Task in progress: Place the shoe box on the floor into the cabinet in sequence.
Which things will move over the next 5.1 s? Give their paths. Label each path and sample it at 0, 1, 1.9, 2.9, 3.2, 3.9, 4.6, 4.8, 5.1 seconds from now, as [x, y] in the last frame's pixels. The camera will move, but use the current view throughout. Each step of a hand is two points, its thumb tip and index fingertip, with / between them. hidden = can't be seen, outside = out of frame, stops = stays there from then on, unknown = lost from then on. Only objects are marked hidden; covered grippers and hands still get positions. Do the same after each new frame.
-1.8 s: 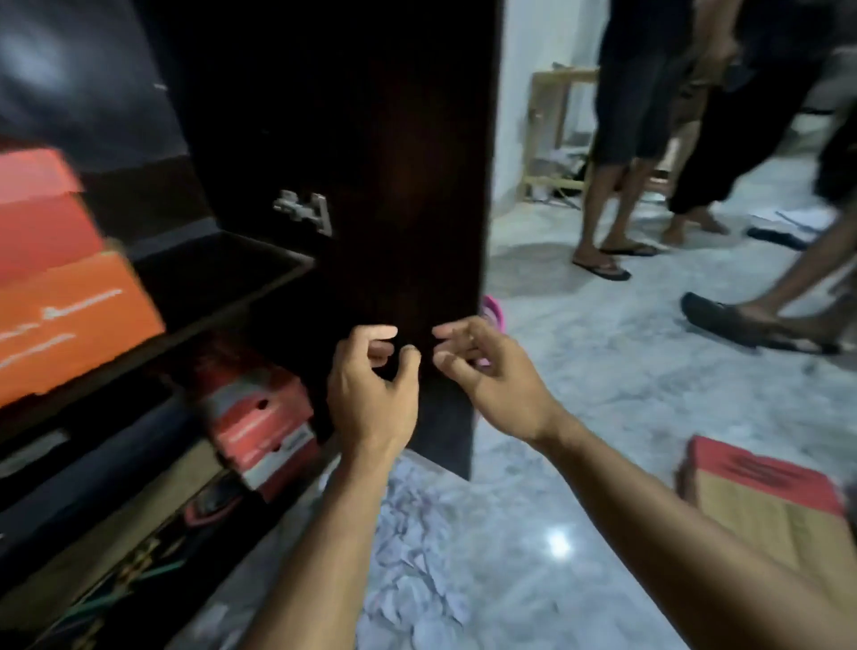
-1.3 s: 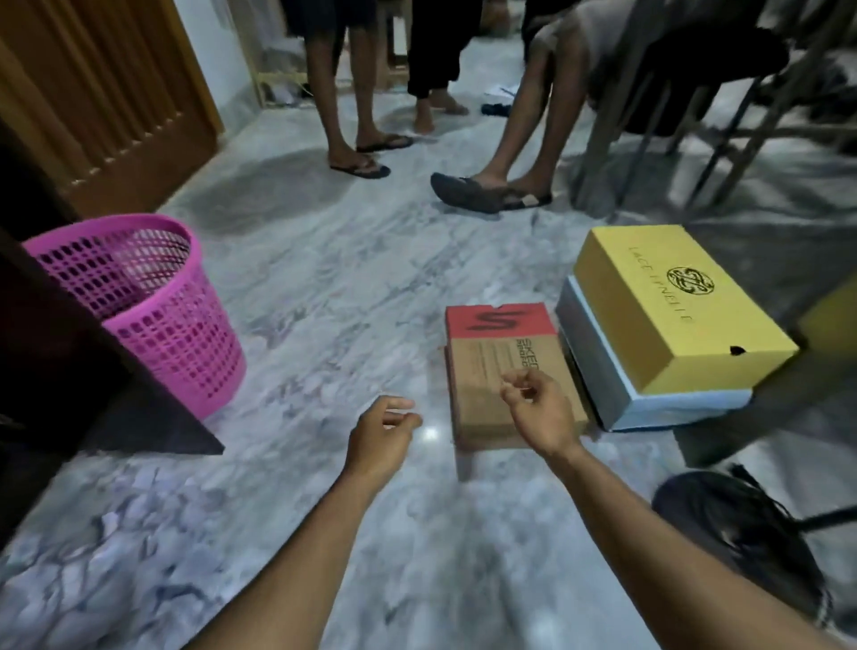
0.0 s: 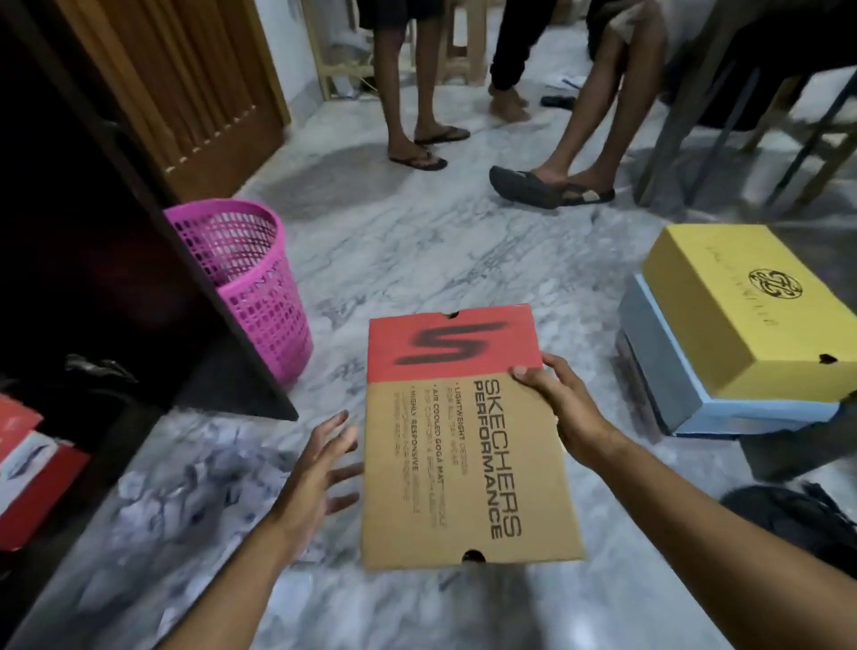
yellow Lace Lynelle shoe box: [757, 306] [757, 306] [757, 306] [757, 306] [757, 306] [753, 298] [547, 329] [438, 369] [157, 424]

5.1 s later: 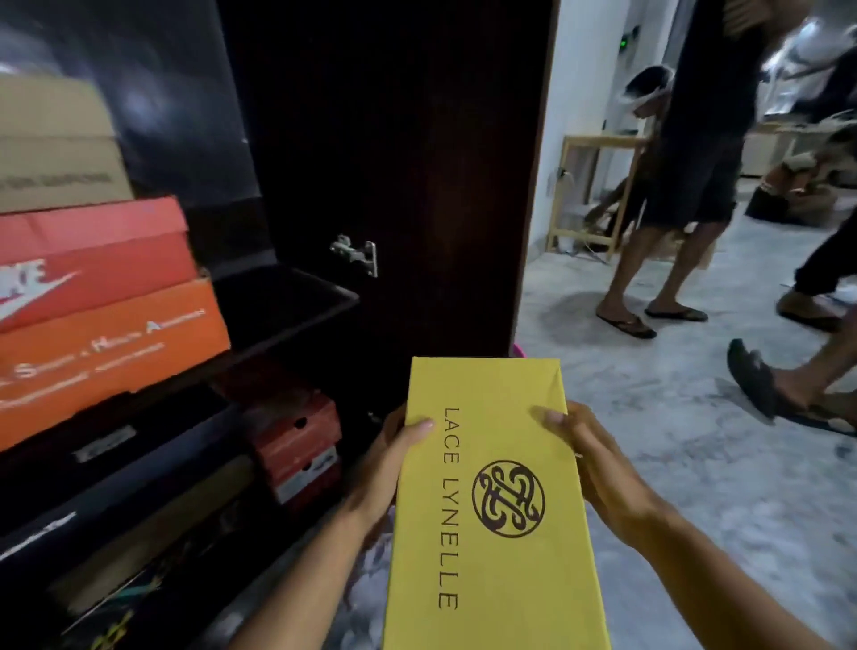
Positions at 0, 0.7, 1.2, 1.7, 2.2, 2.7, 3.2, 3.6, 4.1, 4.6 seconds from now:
yellow Lace Lynelle shoe box: [490, 503] [292, 327] [269, 286] [287, 294] stops
light blue Veranevada shoe box: outside outside outside outside outside outside outside outside [669, 508] [395, 376]
left hand: [432, 421]/[434, 413] [236, 301]/[235, 312] [276, 321]/[248, 311] [287, 335]/[270, 327] [537, 433]/[540, 424] outside outside [818, 611]/[788, 592] [597, 435]/[570, 408] [319, 305]/[327, 295]
right hand: [552, 413]/[539, 404] [363, 316]/[367, 333] [304, 290]/[345, 281] [323, 316]/[331, 310] [581, 442]/[577, 433] outside outside outside [720, 447]/[701, 431] [492, 372]/[477, 351]

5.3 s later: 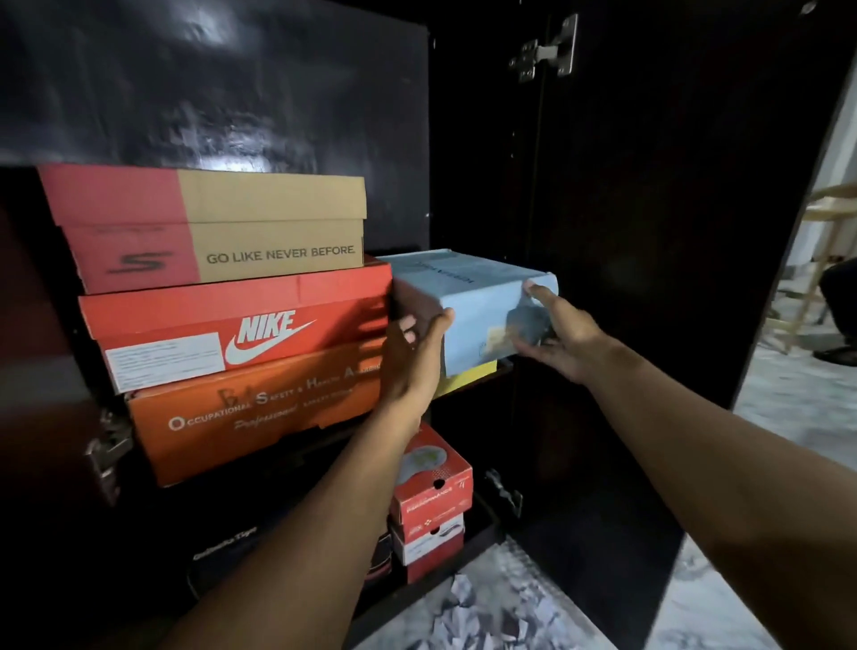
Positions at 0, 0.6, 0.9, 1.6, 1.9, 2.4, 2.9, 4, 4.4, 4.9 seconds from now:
light blue Veranevada shoe box: [469, 302] [447, 291] [452, 307] stops
black Skechers GoWalk shoe box: outside outside outside outside outside outside outside [660, 490] [538, 257] [469, 235]
left hand: [444, 311]/[421, 317] [439, 318]/[417, 314] [481, 350]/[472, 345] outside outside outside outside [610, 379]/[598, 374] [475, 158]/[463, 211] [466, 248]/[463, 201]
right hand: [519, 285]/[528, 305] [458, 331]/[480, 312] [507, 357]/[511, 337] outside outside outside outside [771, 470]/[732, 421] [623, 284]/[593, 298] [497, 199]/[483, 230]

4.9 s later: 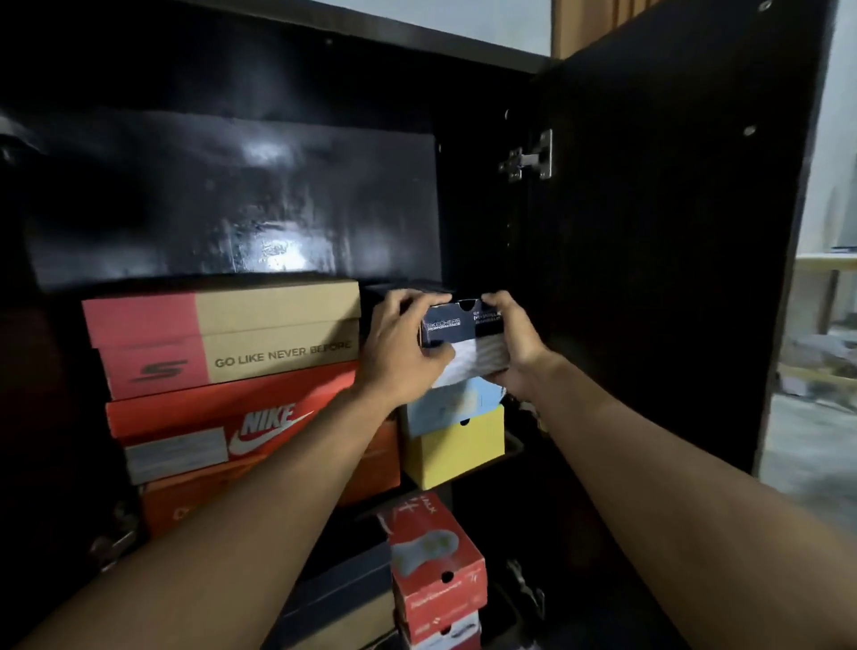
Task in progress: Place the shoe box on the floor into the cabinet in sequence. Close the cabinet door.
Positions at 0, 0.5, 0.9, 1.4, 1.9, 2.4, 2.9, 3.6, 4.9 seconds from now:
black Skechers GoWalk shoe box: [449, 335] [458, 317] [461, 313] [478, 310] hidden hidden hidden hidden hidden
dark cabinet door with metal handle: [669, 308] [669, 308] [660, 273] [582, 272] [493, 271] [498, 272] [491, 302] [464, 326] [463, 608]
dark cabinet door with metal handle: hidden hidden hidden outside outside outside [212, 334] [216, 356] outside
left hand: [446, 347]/[445, 302] [433, 322]/[432, 290] [446, 326]/[432, 285] [460, 282]/[441, 235] outside unknown
right hand: [477, 299]/[466, 327] [541, 318]/[539, 309] [812, 67]/[816, 64] [605, 95]/[640, 65] [401, 114]/[458, 98] [403, 101]/[458, 102] [473, 80]/[454, 122] [392, 129]/[385, 149] outside

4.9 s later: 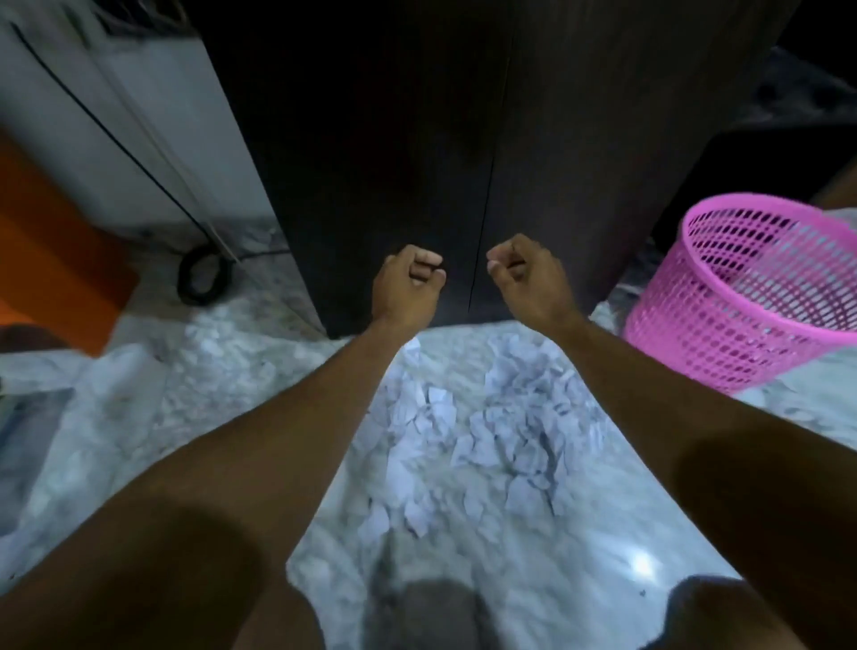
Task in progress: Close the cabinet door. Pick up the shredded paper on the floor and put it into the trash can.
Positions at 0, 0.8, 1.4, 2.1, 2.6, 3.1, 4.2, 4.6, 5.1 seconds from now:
bunch of torn white paper: [482, 429] [482, 429] [477, 385] [470, 400] [527, 353] [790, 188] [673, 339] stops
bunch of torn white paper: hidden hidden hidden hidden hidden [528, 400] [528, 400] [528, 400] [512, 362]
left hand: [439, 278]/[438, 271] [428, 507]/[393, 462] [438, 423]/[400, 388] [466, 415]/[458, 403] [535, 358]/[526, 352] [787, 210]/[769, 205] [692, 267]/[689, 252] [523, 494]/[504, 435] [465, 370]/[443, 338]
right hand: [494, 267]/[493, 264] [509, 494]/[536, 432] [506, 427]/[537, 372] [484, 411]/[485, 387] [535, 356]/[555, 355] [784, 215]/[806, 202] [740, 265]/[759, 250] [529, 477]/[556, 429] [529, 377]/[550, 346]

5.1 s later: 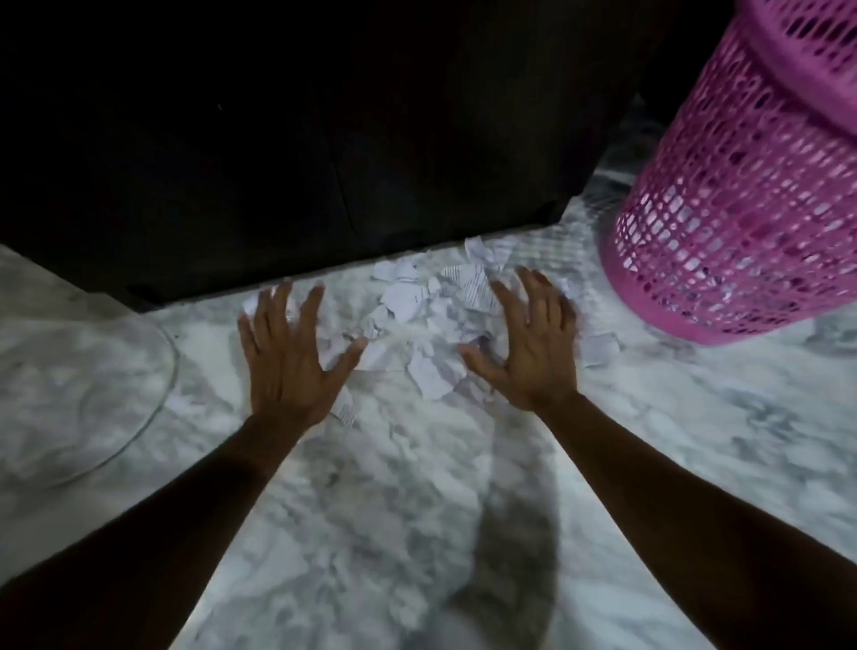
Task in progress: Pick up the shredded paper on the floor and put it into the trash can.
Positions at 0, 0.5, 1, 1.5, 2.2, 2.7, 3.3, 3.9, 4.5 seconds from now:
bunch of torn white paper: [428, 322] [399, 344] [406, 347] [371, 333] [413, 276] outside [799, 155] [732, 228] [732, 228]
left hand: [358, 340]/[316, 289] [399, 351]/[373, 303] [370, 397]/[318, 336] [386, 372]/[366, 294] [431, 292]/[425, 289] outside outside/[843, 101] [746, 185]/[746, 157] [459, 396]/[423, 328]
right hand: [464, 341]/[497, 282] [390, 331]/[394, 290] [460, 360]/[499, 288] [382, 381]/[380, 314] [435, 304]/[449, 293] outside outside outside [561, 400]/[548, 387]

